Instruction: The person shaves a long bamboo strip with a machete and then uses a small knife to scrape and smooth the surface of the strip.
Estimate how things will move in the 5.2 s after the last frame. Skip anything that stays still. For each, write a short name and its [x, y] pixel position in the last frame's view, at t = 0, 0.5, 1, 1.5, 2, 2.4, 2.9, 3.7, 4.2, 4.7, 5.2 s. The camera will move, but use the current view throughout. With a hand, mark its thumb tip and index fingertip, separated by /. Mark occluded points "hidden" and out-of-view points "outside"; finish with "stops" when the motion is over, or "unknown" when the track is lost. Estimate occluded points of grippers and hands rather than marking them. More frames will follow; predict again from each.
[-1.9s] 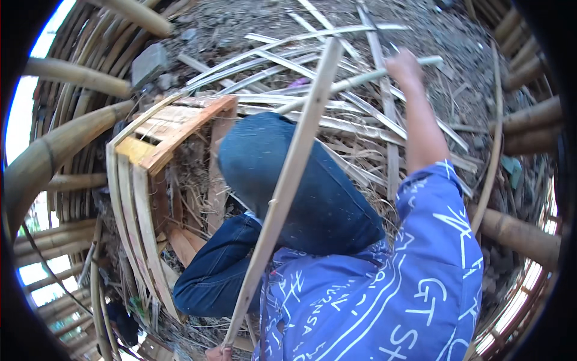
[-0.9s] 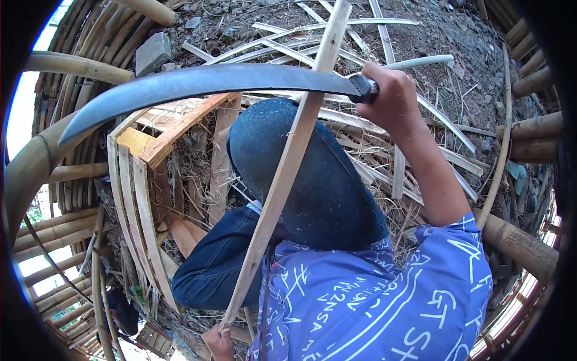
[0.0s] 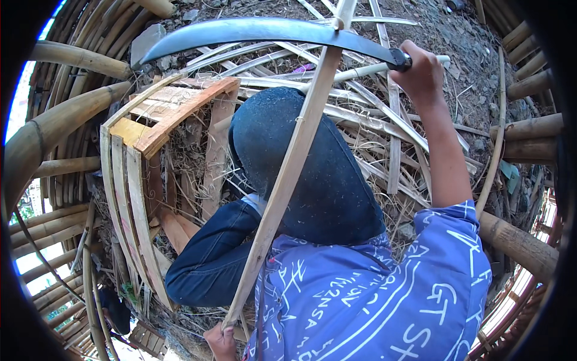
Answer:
long curved machete: [284, 30] [338, 5] [391, 41] [326, 4] [208, 61] [338, 8] [387, 19] [228, 45] [370, 20] [332, 14] [230, 32]
long flat bamboo strip: [295, 161] [292, 150] [240, 153] [228, 130] [257, 149] [268, 149] [280, 145] [266, 147] [262, 151] [237, 144] [285, 157]
left hand: [230, 323]/[230, 325] [227, 321]/[228, 329] [213, 319]/[218, 329] [197, 308]/[199, 312] [200, 321]/[195, 319] [209, 328]/[209, 330] [212, 319]/[218, 329] [217, 322]/[219, 329] [217, 330]/[220, 334] [205, 329]/[208, 330] [208, 328]/[205, 329]
right hand: [399, 58]/[402, 50] [407, 43]/[410, 40] [404, 105]/[406, 109] [353, 87]/[362, 82] [344, 87]/[352, 80] [383, 44]/[386, 38] [381, 89]/[385, 93] [349, 53]/[359, 56] [394, 79]/[395, 81] [356, 87]/[357, 79] [357, 73]/[364, 69]

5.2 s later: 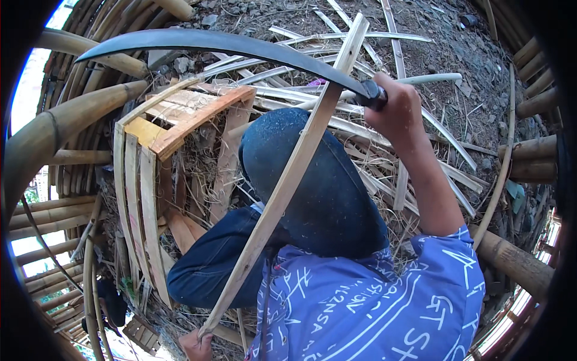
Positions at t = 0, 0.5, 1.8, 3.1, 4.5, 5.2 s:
long curved machete: [248, 47] [365, 38] [234, 89] [418, 36] [348, 38] [317, 10]
long flat bamboo strip: [295, 170] [288, 179] [298, 150] [292, 163] [284, 156] [275, 169]
left hand: [207, 330]/[204, 330] [213, 340]/[216, 346] [242, 248]/[230, 266] [240, 270]/[232, 287] [238, 259]/[242, 272] [273, 193]/[254, 205]
right hand: [368, 93]/[375, 90] [396, 78]/[399, 76] [366, 131]/[366, 118] [409, 105]/[412, 107] [369, 113]/[372, 113] [367, 135]/[375, 130]

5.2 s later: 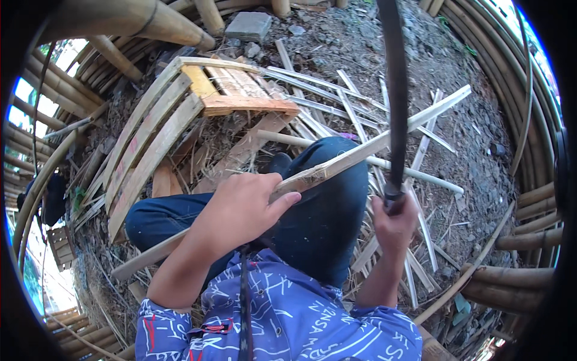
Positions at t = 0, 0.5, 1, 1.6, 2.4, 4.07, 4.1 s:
long curved machete: [397, 90] [328, 94] [399, 103] [477, 155] [452, 93] [413, 183] [415, 180]
long flat bamboo strip: [307, 179] [350, 176] [346, 176] [306, 178] [328, 133] [396, 148] [398, 144]
left hand: [296, 194]/[271, 196] [346, 186]/[326, 185] [343, 186]/[321, 188] [298, 191]/[279, 185] [326, 149]/[312, 125] [202, 83]/[236, 45] [201, 88]/[233, 48]
right hand: [377, 194]/[384, 193] [379, 188]/[384, 184] [412, 156]/[413, 157] [432, 182]/[434, 184] [427, 185]/[431, 180] [411, 239]/[418, 231] [411, 237]/[418, 228]

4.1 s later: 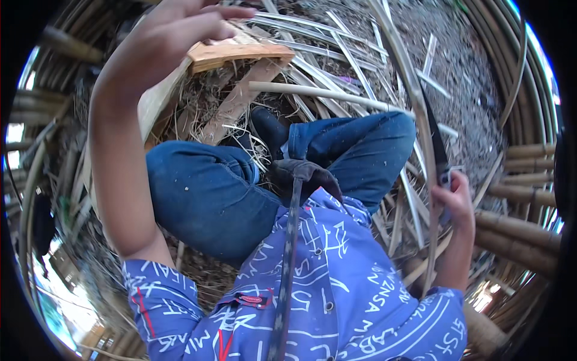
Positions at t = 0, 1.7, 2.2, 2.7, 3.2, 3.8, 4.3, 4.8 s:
long curved machete: [434, 131] hidden [508, 87] [517, 106] [489, 173] [450, 55] [426, 74] [352, 81]
long flat bamboo strip: [416, 95] [439, 11] [404, 57] [384, 55] [395, 40] [354, 95] [353, 123] [368, 132]
right hand: [433, 187]/[438, 178] outside/[480, 13] [436, 48]/[440, 56] [432, 36]/[438, 51] [373, 69]/[395, 87] [323, 125]/[346, 129] [396, 160]/[401, 157] [400, 161]/[407, 155]

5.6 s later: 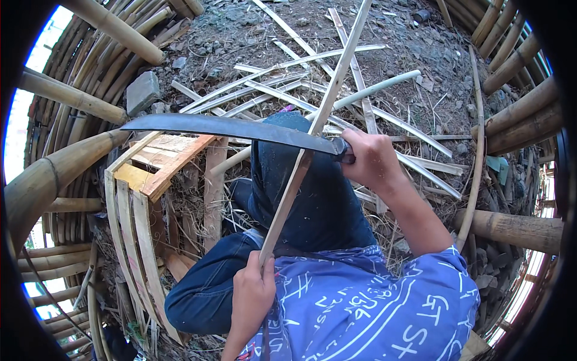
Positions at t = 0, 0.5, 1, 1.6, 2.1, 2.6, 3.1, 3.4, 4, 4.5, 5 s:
long curved machete: [243, 129] [234, 126] [236, 147] [248, 128] [264, 93] [266, 93] [295, 78] [257, 134] [380, 26] [236, 132] [219, 124]
long flat bamboo strip: [300, 169] [303, 158] [304, 172] [302, 173] [300, 177] [294, 184] [293, 174] [290, 165] [300, 164] [295, 165] [301, 167]
left hand: [272, 257]/[266, 260] [275, 249]/[267, 256] [272, 253]/[267, 261] [277, 253]/[270, 261] [273, 259]/[266, 269] [268, 265]/[262, 276] [269, 265]/[267, 270] [264, 259]/[260, 265] [265, 261]/[263, 267] [261, 264]/[262, 272] [261, 261]/[258, 268]
right hand: [346, 150]/[348, 141] [340, 132]/[344, 124] [341, 130]/[343, 119] [349, 107]/[357, 103] [363, 89]/[368, 79] [366, 82]/[368, 71] [394, 98]/[392, 91] [362, 97]/[369, 99] [400, 67]/[400, 63] [344, 120]/[350, 115] [339, 147]/[344, 139]

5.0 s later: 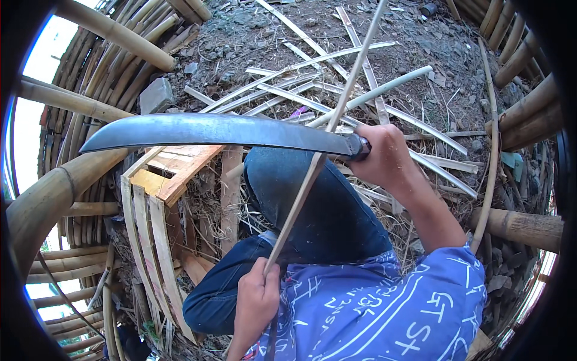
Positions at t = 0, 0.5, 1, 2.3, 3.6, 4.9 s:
long curved machete: [230, 129] [230, 140] [367, 42] [325, 47] [415, 39] [245, 109]
long flat bamboo strip: [314, 170] [310, 171] [307, 180] [307, 186] [309, 186] [294, 189]
left hand: [274, 263]/[272, 270] [279, 263]/[276, 269] [274, 273]/[271, 280] [267, 282]/[264, 287] [268, 281]/[268, 289] [265, 282]/[270, 298]
right hand: [351, 148]/[355, 140] [350, 128]/[352, 118] [392, 76]/[395, 79] [373, 79]/[377, 83] [410, 103]/[414, 109] [368, 94]/[375, 92]

